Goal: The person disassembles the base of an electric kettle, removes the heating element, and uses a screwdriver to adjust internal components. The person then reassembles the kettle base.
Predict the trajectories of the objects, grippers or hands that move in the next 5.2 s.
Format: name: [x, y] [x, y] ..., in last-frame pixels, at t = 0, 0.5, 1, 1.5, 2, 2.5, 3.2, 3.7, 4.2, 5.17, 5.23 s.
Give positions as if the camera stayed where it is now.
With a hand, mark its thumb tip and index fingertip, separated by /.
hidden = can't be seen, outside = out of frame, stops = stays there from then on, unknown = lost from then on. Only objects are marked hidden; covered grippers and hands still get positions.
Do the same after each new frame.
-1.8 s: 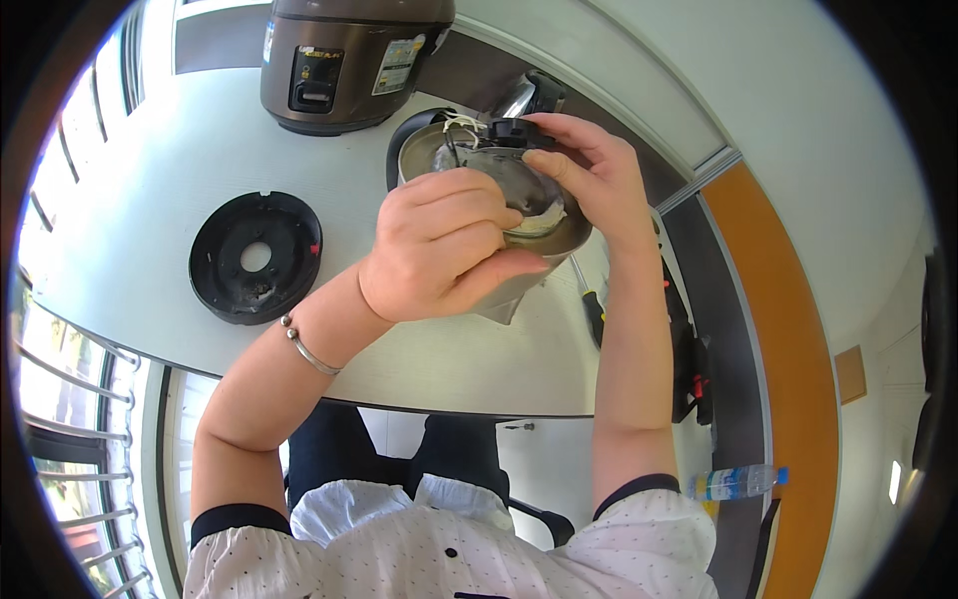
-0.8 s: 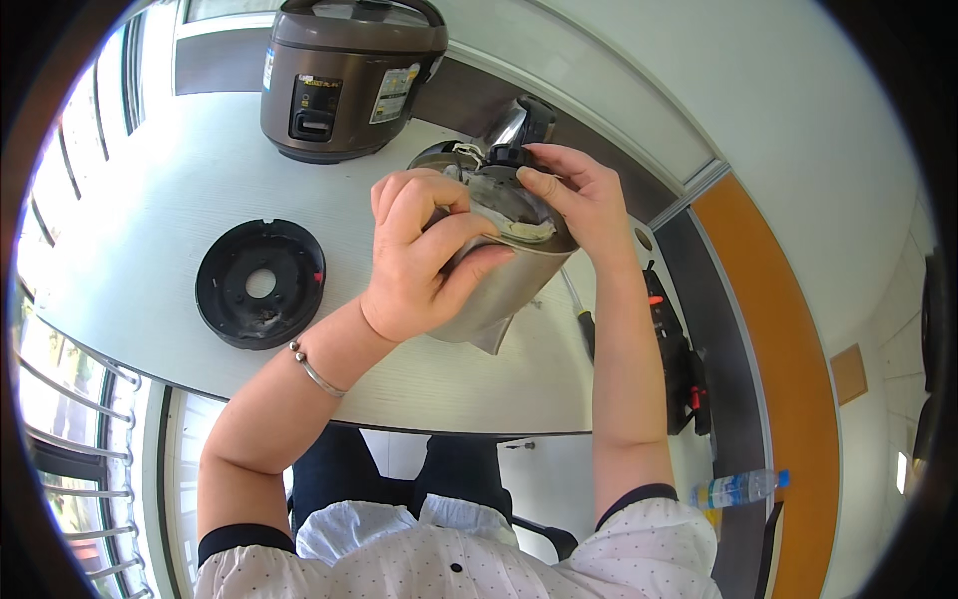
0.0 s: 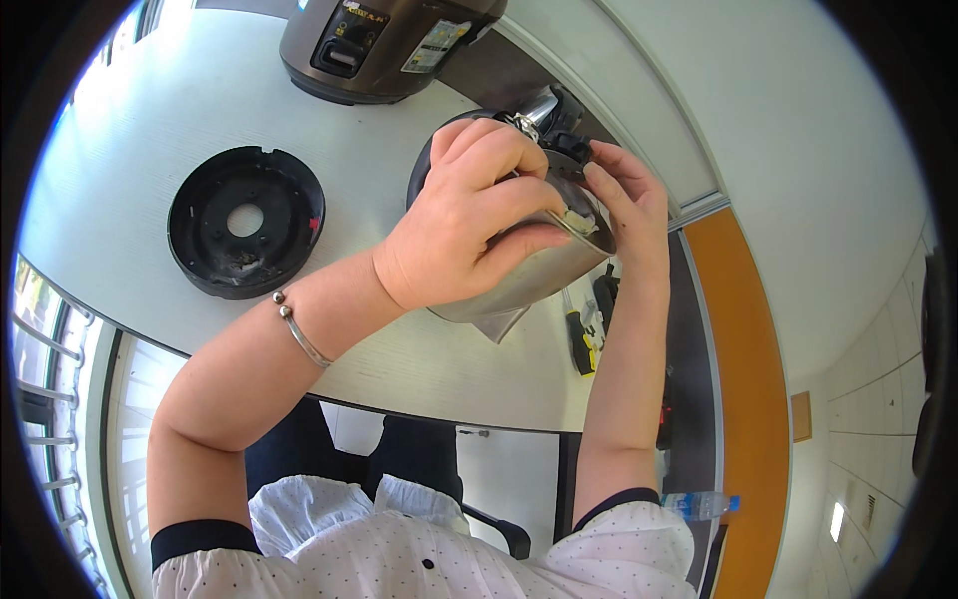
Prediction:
left hand: [551, 240]/[550, 209] [547, 239]/[547, 207] [538, 240]/[539, 214] [537, 233]/[533, 211] [537, 244]/[535, 223] [541, 245]/[541, 222] [553, 250]/[556, 224] [538, 251]/[545, 230] [531, 262]/[540, 241] [515, 238]/[529, 213] [515, 238]/[529, 210]
right hand: [586, 168]/[584, 141] [586, 163]/[583, 137] [575, 158]/[569, 140] [558, 178]/[560, 142] [560, 160]/[552, 141] [565, 159]/[559, 136] [581, 167]/[578, 136] [572, 174]/[568, 138] [564, 193]/[566, 143] [594, 219]/[578, 202] [593, 218]/[574, 207]

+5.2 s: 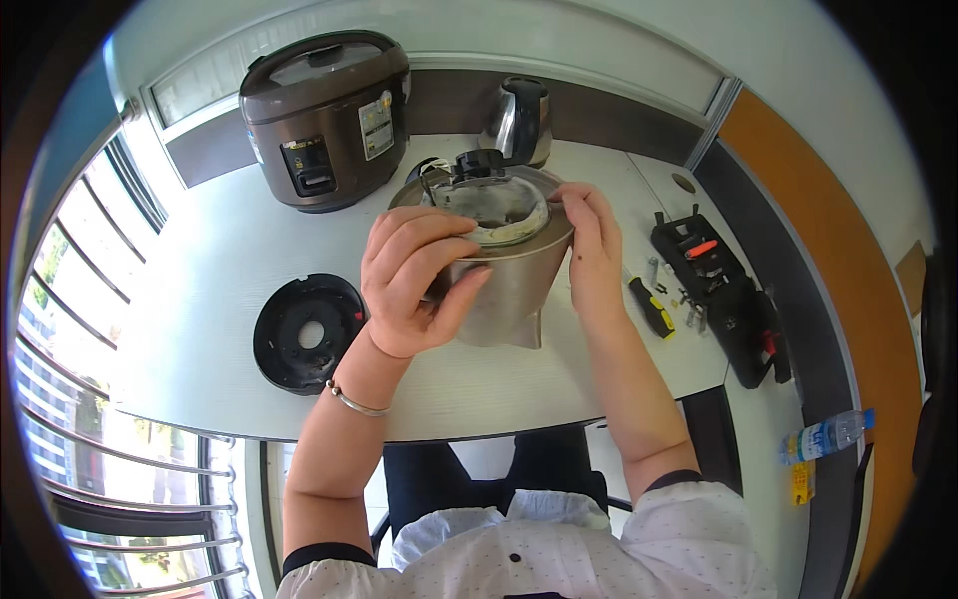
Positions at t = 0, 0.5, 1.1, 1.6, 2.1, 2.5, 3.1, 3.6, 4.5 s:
left hand: [482, 266]/[469, 244] [372, 181]/[376, 168] [460, 167]/[466, 157] [439, 157]/[453, 155] [433, 164]/[441, 160] [421, 169]/[422, 161] [412, 176]/[418, 165] [415, 181]/[420, 166] [422, 186]/[426, 167]
right hand: [566, 197]/[549, 196] [572, 216]/[565, 220] [551, 226]/[559, 228] [538, 241]/[557, 242] [521, 263]/[559, 246] [501, 289]/[548, 252] [489, 309]/[534, 257] [487, 301]/[532, 255] [480, 311]/[539, 253]

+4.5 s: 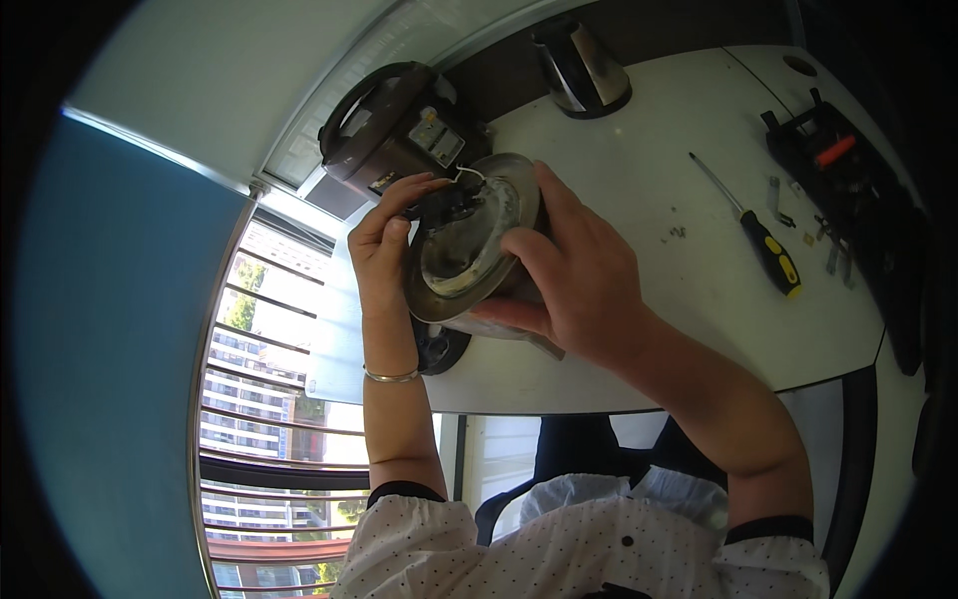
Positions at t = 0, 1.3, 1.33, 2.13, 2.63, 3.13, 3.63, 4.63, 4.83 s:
stainless steel kettle with exposed base: [479, 247] [504, 249] [505, 250] [504, 252] [513, 249] [533, 251] [546, 246] [560, 242] [557, 247]
left hand: [401, 220]/[427, 187] [444, 196]/[438, 180] [445, 196]/[438, 180] [448, 193]/[440, 185] [450, 202]/[440, 194] [439, 222]/[439, 212] [451, 253]/[446, 235] [505, 255]/[479, 195] [513, 239]/[489, 184]
right hand: [476, 309]/[519, 239] [528, 241]/[551, 200] [528, 241]/[551, 200] [541, 240]/[556, 203] [586, 203]/[578, 191] [624, 162]/[611, 176] [638, 156]/[625, 168] [629, 158]/[624, 169] [623, 160]/[616, 174]

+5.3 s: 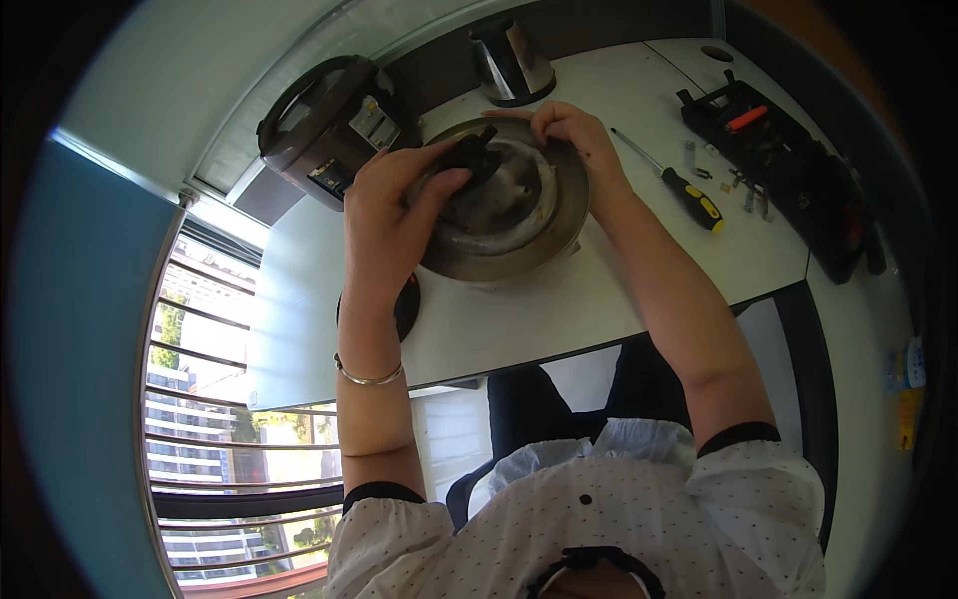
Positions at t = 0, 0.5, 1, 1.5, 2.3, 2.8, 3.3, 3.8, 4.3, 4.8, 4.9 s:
stainless steel kettle with exposed base: [500, 202] [494, 203] [494, 201] [489, 203] [478, 207] [473, 211] [484, 196] [494, 178] [492, 178] [472, 195] [473, 197]
left hand: [461, 175]/[452, 152] [444, 183]/[431, 146] [446, 211]/[431, 158] [429, 203]/[420, 164] [398, 204]/[401, 165] [392, 206]/[382, 169] [432, 196]/[414, 157] [459, 175]/[437, 135] [405, 166]/[391, 149] [407, 186]/[380, 148] [410, 187]/[381, 152]
right hand: [552, 127]/[540, 138] [549, 124]/[537, 135] [551, 126]/[543, 141] [543, 132]/[536, 144] [521, 133]/[509, 147] [511, 133]/[493, 142] [553, 144]/[537, 147] [576, 135]/[559, 137] [577, 145]/[562, 146] [552, 163]/[541, 159] [552, 161]/[540, 157]

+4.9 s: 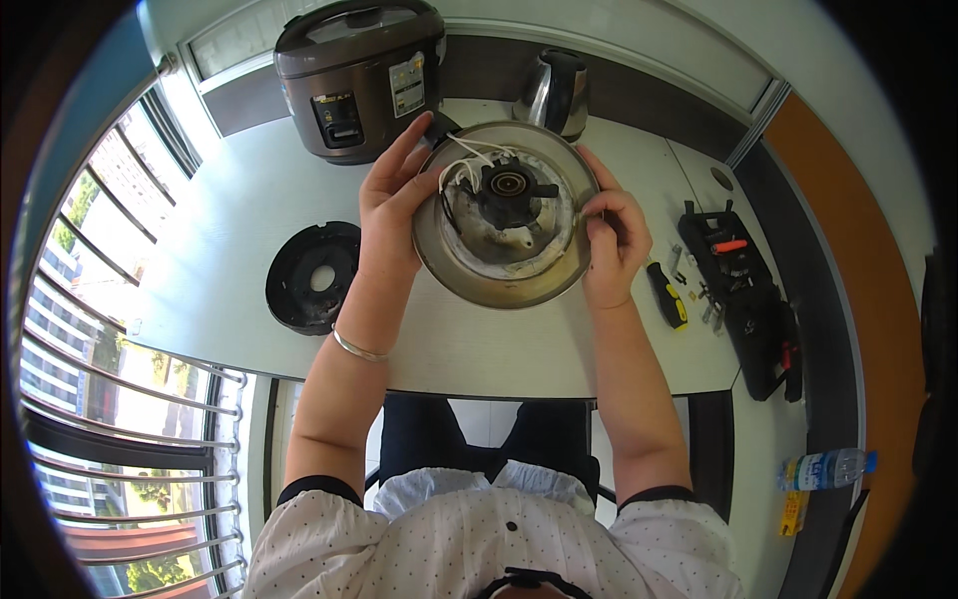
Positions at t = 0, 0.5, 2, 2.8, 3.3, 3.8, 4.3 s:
left hand: [442, 170]/[427, 117] [445, 189]/[435, 138] [429, 174]/[417, 153] [436, 179]/[424, 157] [457, 186]/[444, 161] [475, 193]/[462, 168] [463, 182]/[448, 162]
right hand: [592, 219]/[587, 211] [574, 197]/[569, 194] [526, 231]/[534, 221] [526, 243]/[521, 223] [537, 240]/[528, 223] [546, 239]/[541, 225] [545, 234]/[535, 217]

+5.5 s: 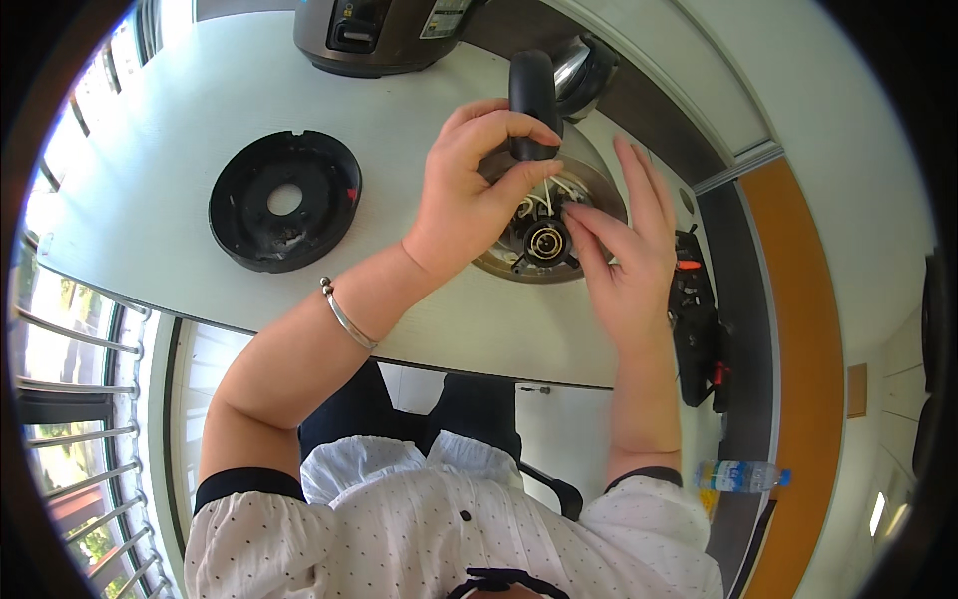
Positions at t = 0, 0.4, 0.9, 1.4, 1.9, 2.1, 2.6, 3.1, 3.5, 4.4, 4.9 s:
stainless steel kettle with exposed base: [548, 207] [543, 210] [542, 210] [541, 209] [541, 203] [536, 198] stops
left hand: [547, 169]/[546, 140] [550, 170]/[547, 141] [550, 169]/[547, 140] [550, 170]/[548, 142] [539, 159]/[535, 132] [533, 153]/[525, 127] [520, 145]/[514, 119] [511, 138]/[499, 112] [498, 133]/[487, 97] [508, 133]/[515, 120] [497, 115]/[505, 110]
right hand: [577, 223]/[580, 212] [587, 239]/[581, 217] [581, 241]/[578, 218] [585, 233]/[582, 226] [590, 228]/[574, 201] [609, 229]/[607, 190] [539, 265]/[626, 189] [499, 257]/[620, 194] [494, 254]/[624, 201] [507, 263]/[626, 200] [630, 322]/[660, 315]

